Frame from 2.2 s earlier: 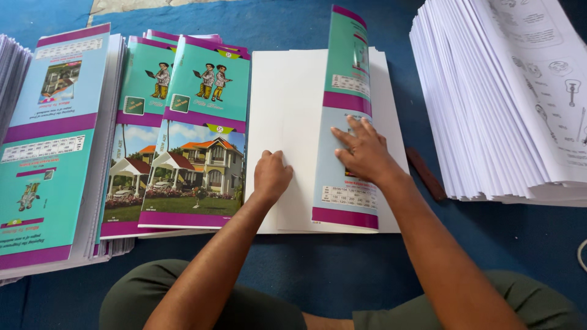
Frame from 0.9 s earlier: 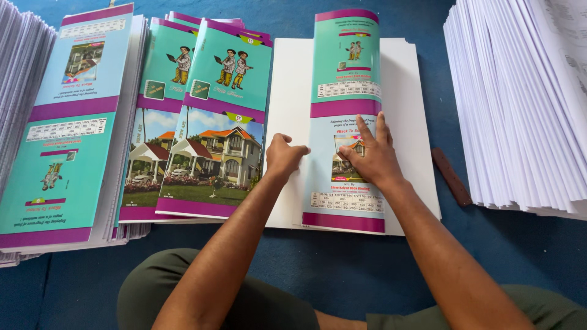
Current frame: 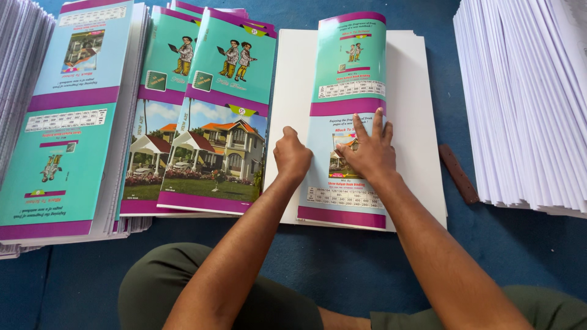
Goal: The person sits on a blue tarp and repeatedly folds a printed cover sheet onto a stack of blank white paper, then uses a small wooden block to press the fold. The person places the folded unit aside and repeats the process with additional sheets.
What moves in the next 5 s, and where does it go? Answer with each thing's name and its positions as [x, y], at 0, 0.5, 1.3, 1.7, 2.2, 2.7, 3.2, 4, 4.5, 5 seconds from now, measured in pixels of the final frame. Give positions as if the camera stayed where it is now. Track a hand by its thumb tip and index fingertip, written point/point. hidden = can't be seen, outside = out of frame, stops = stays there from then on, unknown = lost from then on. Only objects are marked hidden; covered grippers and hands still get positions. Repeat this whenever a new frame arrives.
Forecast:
small dark brown wooden block: [458, 174] [458, 174] [458, 174] [458, 174] [458, 174] [458, 174] [454, 157] [448, 129] [381, 151] [382, 115]
left hand: [301, 148]/[293, 135] [299, 147]/[294, 133] [329, 165]/[325, 149] [334, 157]/[345, 136] [333, 158]/[344, 136] [337, 164]/[343, 138] [336, 163]/[341, 138] [336, 161]/[342, 134] [338, 163]/[342, 139] [338, 163]/[341, 142]
right hand: [337, 148]/[356, 115] [335, 149]/[354, 117] [345, 134]/[356, 109] [348, 139]/[359, 111] [347, 140]/[359, 114] [359, 136]/[367, 113] [440, 151]/[456, 140] [445, 140]/[453, 134] [384, 158]/[373, 139] [385, 124]/[380, 110]

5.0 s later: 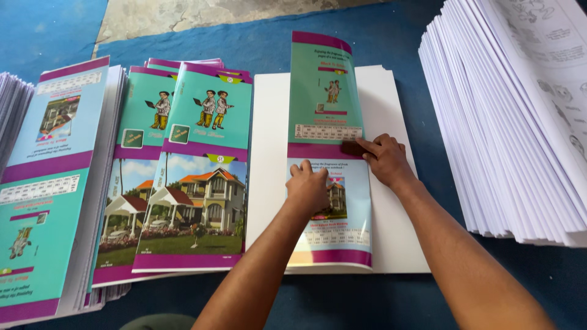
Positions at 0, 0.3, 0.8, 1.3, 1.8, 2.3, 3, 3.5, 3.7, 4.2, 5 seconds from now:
small dark brown wooden block: [359, 148] [357, 131] [356, 103] [360, 85] [367, 80] [360, 99] [361, 142] [362, 181] [361, 198] [364, 244] [376, 217]
right hand: [365, 155]/[358, 141] [363, 138]/[355, 124] [360, 111]/[358, 96] [363, 92]/[367, 78] [369, 89]/[376, 76] [362, 107]/[364, 91] [364, 149]/[359, 134] [368, 185]/[359, 170] [371, 202]/[358, 188] [380, 240]/[361, 230] [388, 225]/[378, 210]

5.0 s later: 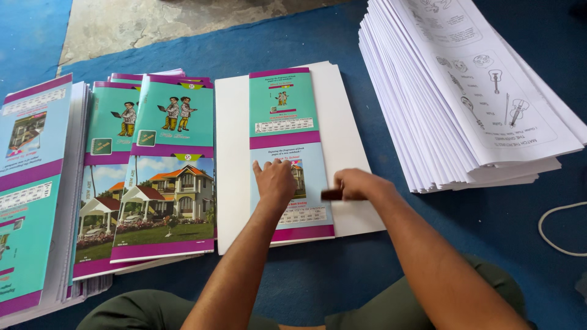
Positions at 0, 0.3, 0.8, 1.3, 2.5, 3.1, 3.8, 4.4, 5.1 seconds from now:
teal and purple printed cover sheet: [286, 143] [286, 143] [284, 144] [267, 143] [182, 141] [172, 156] stops
small dark brown wooden block: [335, 194] [376, 153] [375, 152] [352, 169] stops
left hand: [286, 175]/[287, 169] [319, 180]/[301, 169] [326, 185]/[301, 162] [293, 169]/[289, 167] [150, 160]/[153, 151] [158, 186]/[138, 173] [193, 186]/[185, 167] [237, 213]/[209, 174] [238, 213]/[209, 179]
right hand: [346, 201]/[338, 189] [376, 162]/[374, 155] [359, 172]/[372, 159] [362, 169]/[372, 152] [349, 171]/[373, 153] [349, 172]/[373, 154] [346, 173]/[368, 156] [349, 173]/[369, 164] [355, 167]/[371, 160]

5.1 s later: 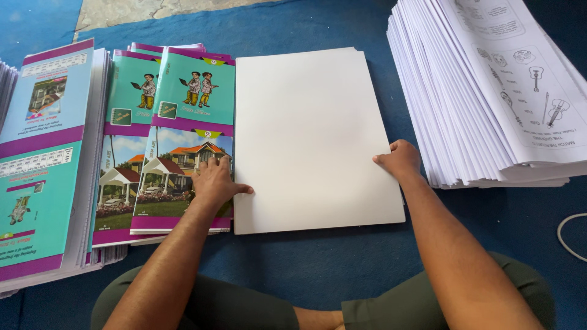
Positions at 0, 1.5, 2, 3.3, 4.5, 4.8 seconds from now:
teal and purple printed cover sheet: [310, 136] [313, 137] [315, 126] [325, 133] [320, 121] [314, 120]
left hand: [253, 195]/[225, 159] [242, 159]/[232, 166] [239, 158]/[240, 170] [274, 169]/[262, 155] [285, 155]/[279, 155] [287, 154]/[281, 160]
right hand: [374, 158]/[390, 152] [380, 147]/[384, 139] [386, 142]/[387, 134] [367, 119]/[380, 115] [305, 155]/[306, 137] [302, 145]/[301, 131]

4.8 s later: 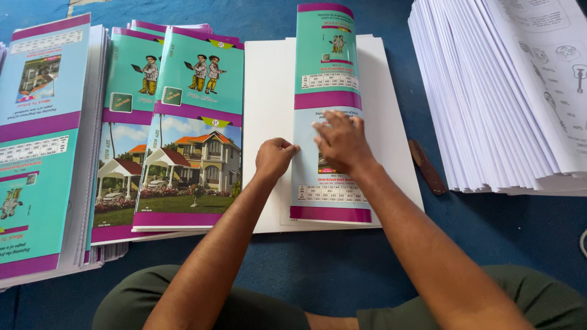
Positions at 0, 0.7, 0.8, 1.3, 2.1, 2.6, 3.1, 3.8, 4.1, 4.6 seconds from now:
teal and purple printed cover sheet: [328, 112] [325, 118] stops
left hand: [298, 147]/[291, 153] [295, 155]/[274, 141] [295, 156]/[275, 143] [287, 156]/[272, 139] [278, 153]/[274, 133] [297, 161]/[297, 152] [310, 157]/[313, 134] [314, 167]/[312, 134] [313, 172]/[312, 134] [314, 173]/[312, 130]
right hand: [315, 139]/[314, 123] [318, 143]/[332, 108] [317, 143]/[331, 108] [312, 144]/[326, 109] [309, 145]/[323, 110] [312, 140]/[324, 111] [322, 132]/[327, 106] [320, 135]/[336, 105] [320, 136]/[337, 107] [373, 123]/[372, 107]

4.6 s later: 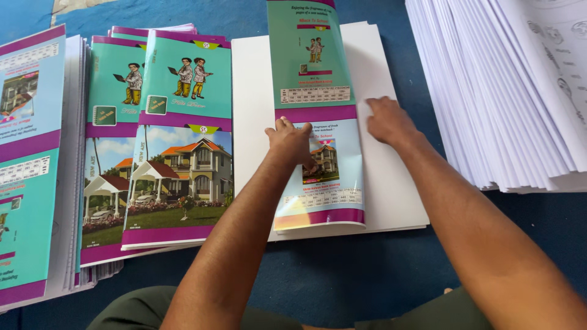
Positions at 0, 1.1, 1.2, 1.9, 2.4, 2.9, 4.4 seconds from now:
teal and purple printed cover sheet: [316, 116] [314, 120] [314, 120] [315, 121] [315, 124] stops
small dark brown wooden block: hidden [371, 116] [358, 124] [353, 108] [353, 83] [354, 62] [351, 52]
right hand: [371, 117]/[370, 100] [383, 120]/[376, 112] [367, 126]/[358, 113] [363, 118]/[358, 100] [362, 95]/[360, 76] [363, 76]/[364, 56] [359, 64]/[358, 45]

